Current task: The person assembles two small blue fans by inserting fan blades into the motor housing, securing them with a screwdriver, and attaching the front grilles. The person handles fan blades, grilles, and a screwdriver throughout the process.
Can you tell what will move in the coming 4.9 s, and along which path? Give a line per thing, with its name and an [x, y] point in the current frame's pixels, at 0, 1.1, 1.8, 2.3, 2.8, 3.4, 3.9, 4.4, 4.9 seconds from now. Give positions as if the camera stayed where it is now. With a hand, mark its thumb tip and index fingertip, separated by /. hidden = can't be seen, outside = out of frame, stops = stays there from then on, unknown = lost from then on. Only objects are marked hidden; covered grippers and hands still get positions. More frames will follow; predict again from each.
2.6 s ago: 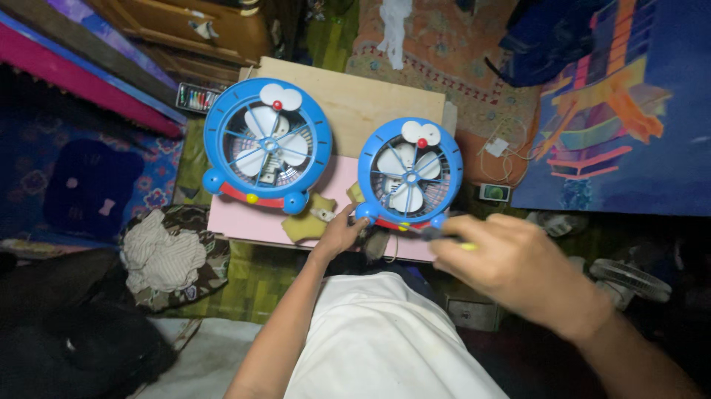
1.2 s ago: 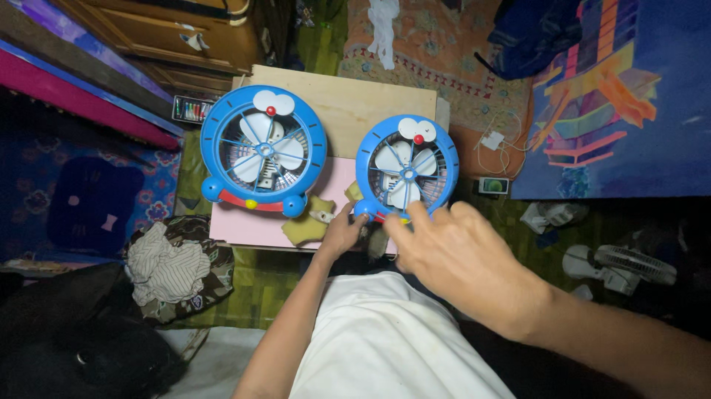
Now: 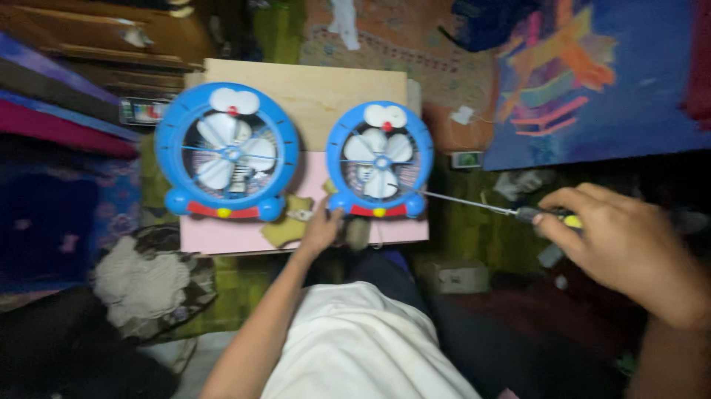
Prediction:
long screwdriver with black and yellow handle: [513, 213] [527, 226] [522, 223] [507, 226] [467, 225] [468, 228] [459, 224] stops
right hand: [535, 219]/[549, 205] [541, 233]/[550, 215] [540, 232]/[550, 216] [523, 240]/[528, 219] [500, 238]/[496, 230] [498, 237]/[497, 234] [494, 236]/[488, 225] [494, 227]/[494, 224] [494, 228]/[490, 220]

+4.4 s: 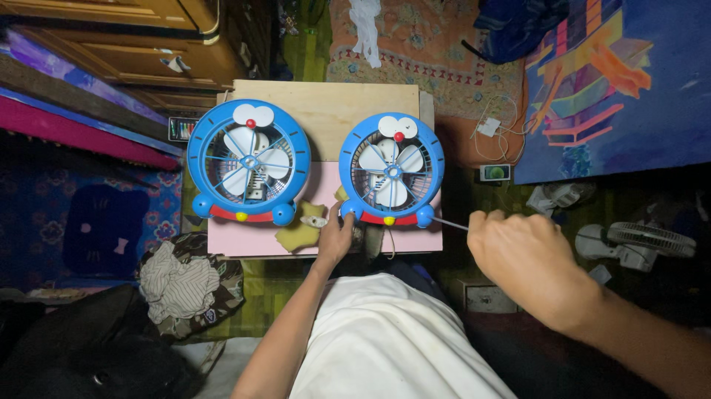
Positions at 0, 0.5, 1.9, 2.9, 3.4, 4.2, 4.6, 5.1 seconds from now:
long screwdriver with black and yellow handle: [465, 228] [463, 227] [461, 226] [460, 224] [532, 191] [414, 201] [400, 187] [314, 172]
left hand: [350, 214]/[340, 202] [350, 214]/[341, 201] [349, 213]/[340, 202] [350, 213]/[341, 201] [352, 213]/[337, 198] [290, 216]/[284, 215] [220, 189]/[171, 182] [212, 178]/[181, 161]
right hand: [495, 234]/[495, 231] [494, 235]/[490, 227] [492, 239]/[487, 220] [497, 235]/[485, 216] [574, 206]/[565, 184] [447, 230]/[438, 210] [413, 223]/[403, 216] [301, 207]/[317, 194]

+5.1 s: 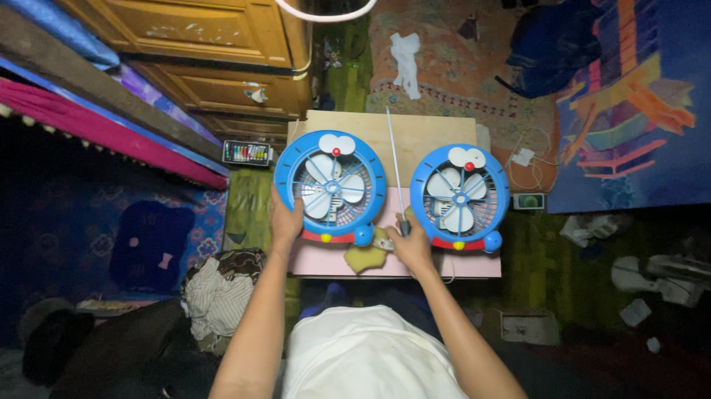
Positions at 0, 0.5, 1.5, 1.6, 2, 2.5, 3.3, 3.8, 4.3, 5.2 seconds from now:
long screwdriver with black and yellow handle: [400, 197] [387, 184] [385, 197] [391, 206] [447, 221] [448, 246] [422, 247] [421, 249] [427, 247] [428, 245]
left hand: [299, 200]/[271, 183] [304, 205]/[277, 191] [306, 208]/[275, 195] [304, 208]/[275, 194] [343, 242]/[310, 199] [346, 248]/[316, 202] [346, 246]/[316, 201] [348, 247]/[312, 199] stops
right hand: [388, 229]/[400, 218] [373, 211]/[388, 192] [390, 229]/[403, 207] [401, 240]/[409, 216] [465, 240]/[476, 226] [458, 254]/[505, 237] [427, 259]/[459, 237] [425, 261]/[456, 238] [433, 255]/[465, 236] [435, 252]/[469, 235]

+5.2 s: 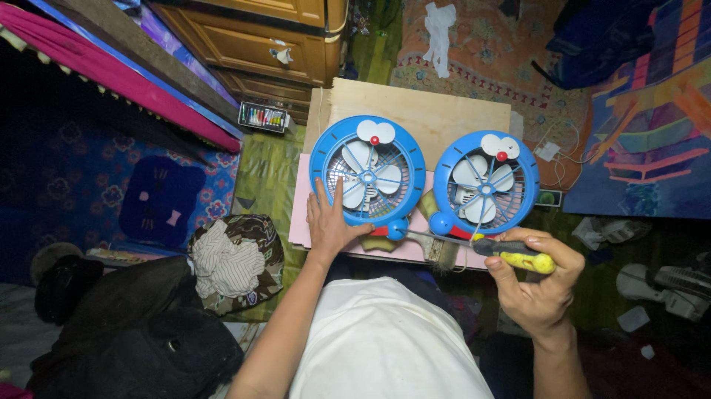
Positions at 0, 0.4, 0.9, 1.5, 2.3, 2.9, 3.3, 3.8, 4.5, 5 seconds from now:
long screwdriver with black and yellow handle: [484, 247] [481, 247] [445, 249] [432, 249] [433, 246] [433, 246] [433, 244] [438, 246] [410, 247] [365, 240]
left hand: [372, 229]/[339, 177] [373, 229]/[339, 177] [374, 228]/[340, 178] [373, 228]/[338, 177] [375, 226]/[325, 177] [376, 227]/[327, 179] [375, 228]/[326, 180] [368, 229]/[327, 182] [349, 237]/[312, 197] [335, 231]/[315, 205]
right hand: [488, 254]/[536, 243] [486, 255]/[531, 242] [441, 266]/[471, 245] [432, 274]/[450, 254] [420, 265]/[438, 248] [426, 261]/[442, 243] [433, 262]/[438, 242] [448, 258]/[459, 249] [431, 271]/[460, 259] [383, 259]/[398, 249]

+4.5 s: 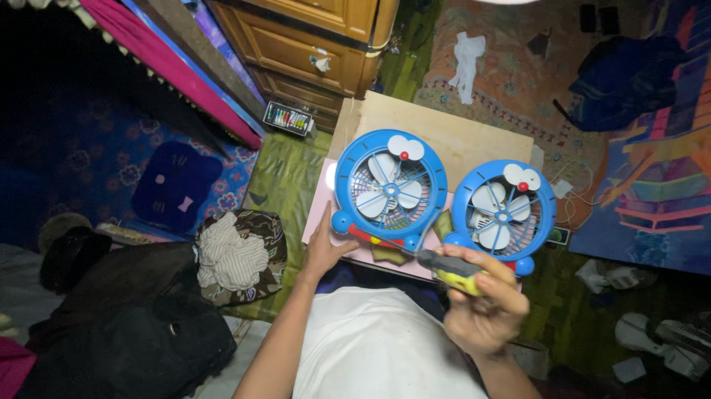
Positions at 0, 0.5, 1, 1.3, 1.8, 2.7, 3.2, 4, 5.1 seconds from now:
long screwdriver with black and yellow handle: [432, 260] [389, 249] [357, 247] [337, 250] [341, 238] stops
left hand: [359, 245]/[328, 201] [347, 237]/[330, 209] [345, 235]/[330, 210] [339, 236]/[330, 210] [344, 237]/[332, 212] stops
right hand: [451, 287]/[481, 278] [403, 270]/[421, 261] [359, 267]/[366, 257] [315, 272]/[330, 259] [345, 251]/[344, 235] [351, 261]/[344, 249] [338, 272]/[342, 246] [348, 262]/[341, 246] [341, 262]/[336, 242]

